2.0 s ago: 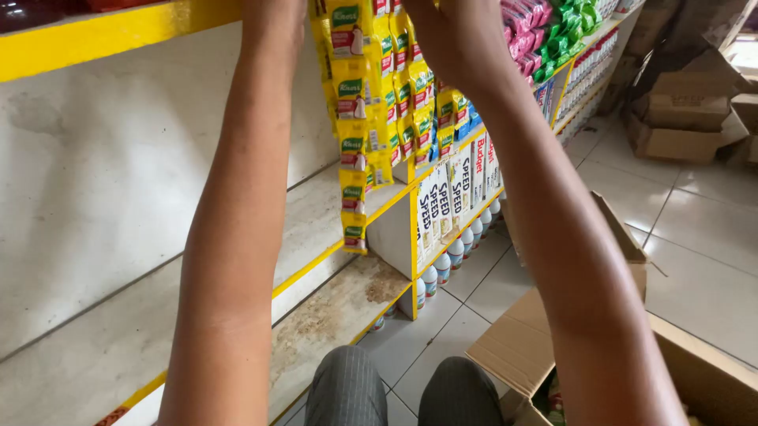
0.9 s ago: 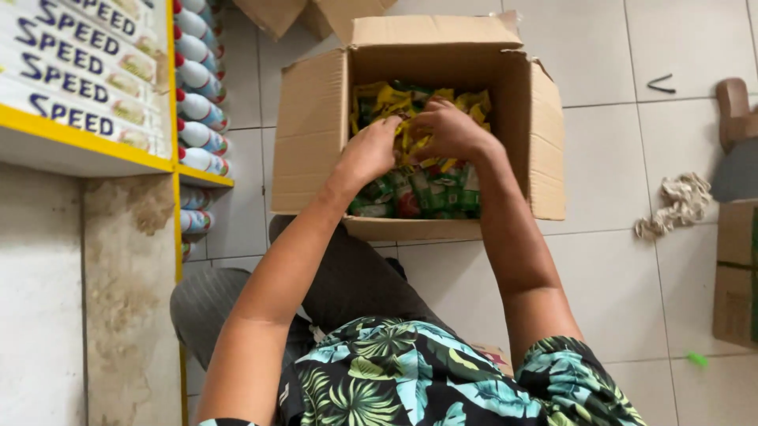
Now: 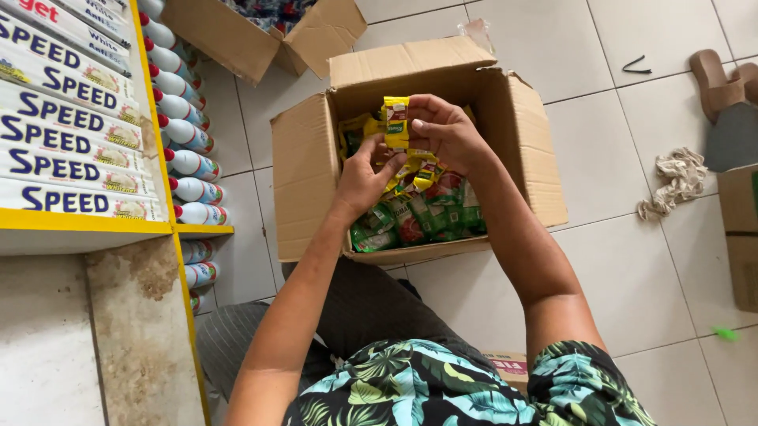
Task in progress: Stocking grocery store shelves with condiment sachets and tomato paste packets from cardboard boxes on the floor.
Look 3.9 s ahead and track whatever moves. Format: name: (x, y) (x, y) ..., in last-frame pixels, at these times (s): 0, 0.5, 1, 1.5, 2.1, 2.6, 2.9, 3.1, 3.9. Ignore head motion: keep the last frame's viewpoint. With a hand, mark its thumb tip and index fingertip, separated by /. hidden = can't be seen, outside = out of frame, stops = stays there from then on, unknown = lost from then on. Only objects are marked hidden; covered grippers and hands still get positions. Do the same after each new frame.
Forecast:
yellow Knorr sachet strip: (398, 144) (402, 149) (411, 167) (394, 146) hidden hidden hidden hidden hidden
left hand: (401, 153)/(391, 139) (402, 152)/(390, 122) (397, 162)/(395, 119) (327, 135)/(319, 99) unknown
right hand: (415, 120)/(405, 103) (416, 132)/(410, 107) (404, 160)/(392, 147) (380, 124)/(378, 122) unknown

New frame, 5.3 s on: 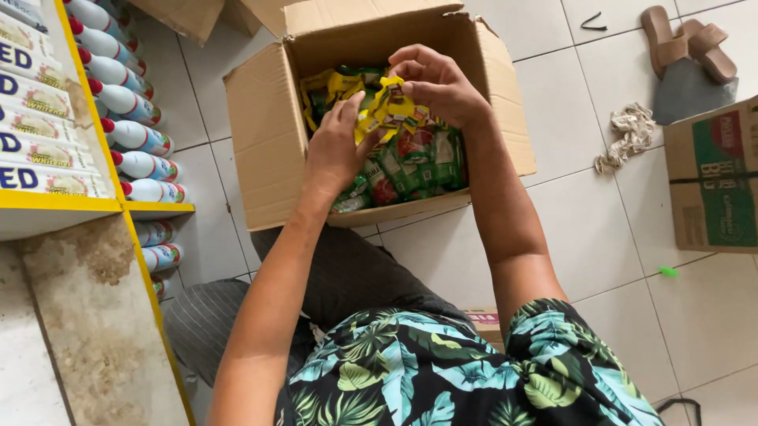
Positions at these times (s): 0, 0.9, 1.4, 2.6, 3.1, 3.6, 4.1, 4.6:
yellow Knorr sachet strip: (385, 112) (373, 119) (385, 95) (323, 124) hidden hidden hidden hidden
left hand: (380, 134)/(361, 93) (359, 101)/(339, 87) (394, 157)/(378, 127) (273, 60)/(264, 17) unknown
right hand: (402, 90)/(391, 63) (390, 93)/(386, 92) (414, 62)/(407, 38) (301, 11)/(271, 8) unknown

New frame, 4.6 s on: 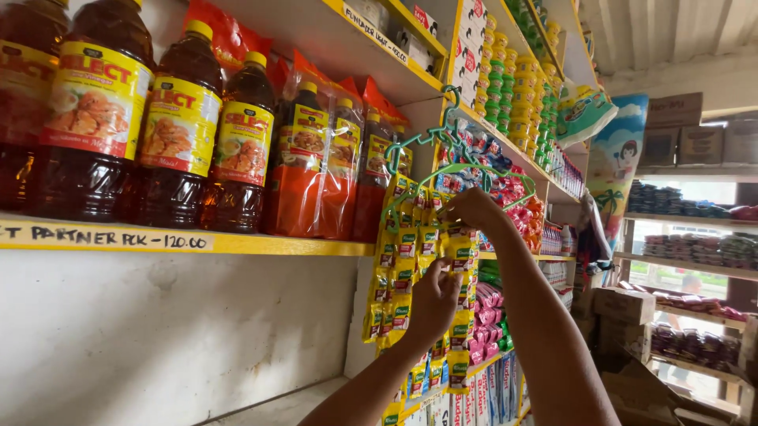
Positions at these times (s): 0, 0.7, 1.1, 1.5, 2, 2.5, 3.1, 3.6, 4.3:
yellow Knorr sachet strip: (461, 284) (453, 287) (444, 272) hidden hidden hidden hidden hidden hidden
left hand: (460, 276)/(452, 262) (458, 292)/(444, 271) (491, 419)/(481, 388) outside outside outside outside outside outside
right hand: (449, 221)/(444, 217) (448, 211)/(450, 211) (514, 377)/(515, 370) outside outside outside outside outside outside

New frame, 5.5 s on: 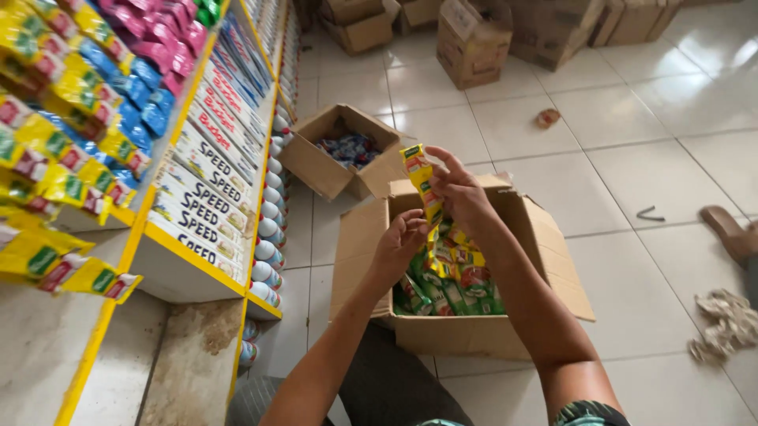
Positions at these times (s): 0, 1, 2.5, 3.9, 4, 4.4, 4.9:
yellow Knorr sachet strip: (430, 207) outside (39, 49) (22, 54) (22, 54) hidden hidden
left hand: (423, 228)/(423, 213) outside outside (138, 187)/(103, 160) (167, 208)/(137, 185) (354, 251)/(355, 250) (416, 274)/(418, 268)

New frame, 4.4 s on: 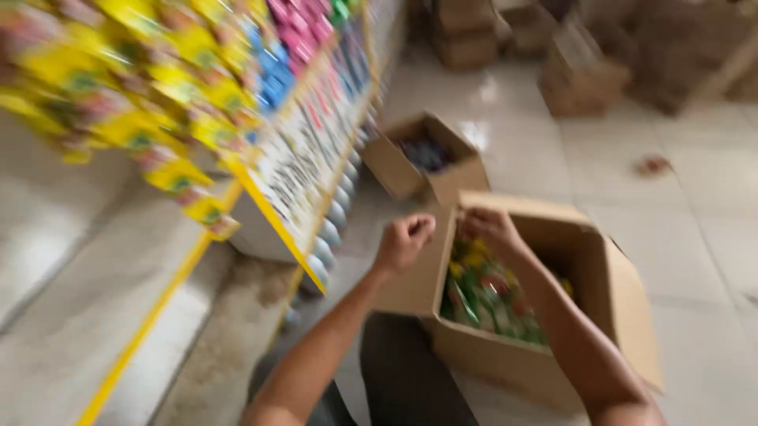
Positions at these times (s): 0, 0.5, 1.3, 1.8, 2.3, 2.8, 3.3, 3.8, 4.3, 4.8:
yellow Knorr sachet strip: hidden (493, 273) (499, 268) (492, 261) (479, 267) (492, 260) (470, 244) (390, 185) outside outside
left hand: (431, 224)/(432, 225) (480, 268)/(482, 262) (491, 262)/(484, 239) (474, 254)/(469, 258) (474, 249)/(470, 254) (484, 262)/(476, 254) (473, 223)/(476, 217) (388, 129)/(381, 111) outside outside
right hand: (465, 220)/(463, 228) (505, 274)/(507, 271) (505, 266)/(501, 259) (532, 284)/(540, 276) (498, 277)/(501, 270) (513, 257)/(506, 247) (501, 212)/(508, 202) (380, 180)/(391, 150) outside outside

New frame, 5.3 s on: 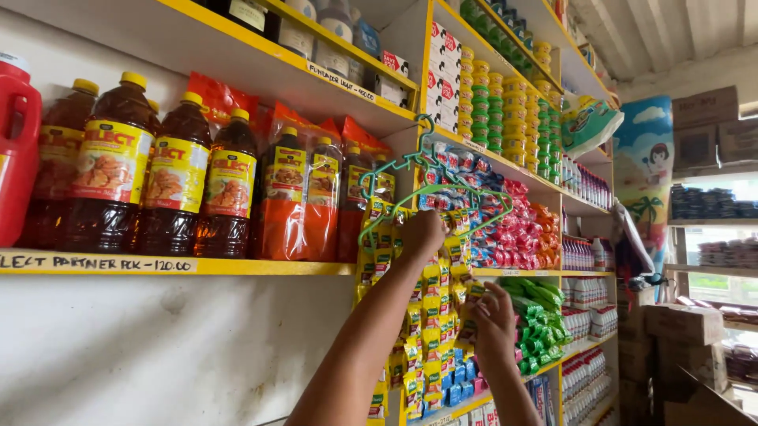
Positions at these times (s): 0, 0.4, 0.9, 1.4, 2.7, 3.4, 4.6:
yellow Knorr sachet strip: (457, 278) (459, 298) hidden hidden hidden hidden hidden
yellow Knorr sachet strip: hidden hidden hidden outside outside outside (455, 323)
left hand: (442, 227)/(437, 230) (462, 243)/(459, 246) outside outside outside outside (455, 266)/(460, 264)
right hand: (472, 306)/(483, 285) (458, 371)/(477, 349) outside outside outside outside (456, 364)/(452, 353)

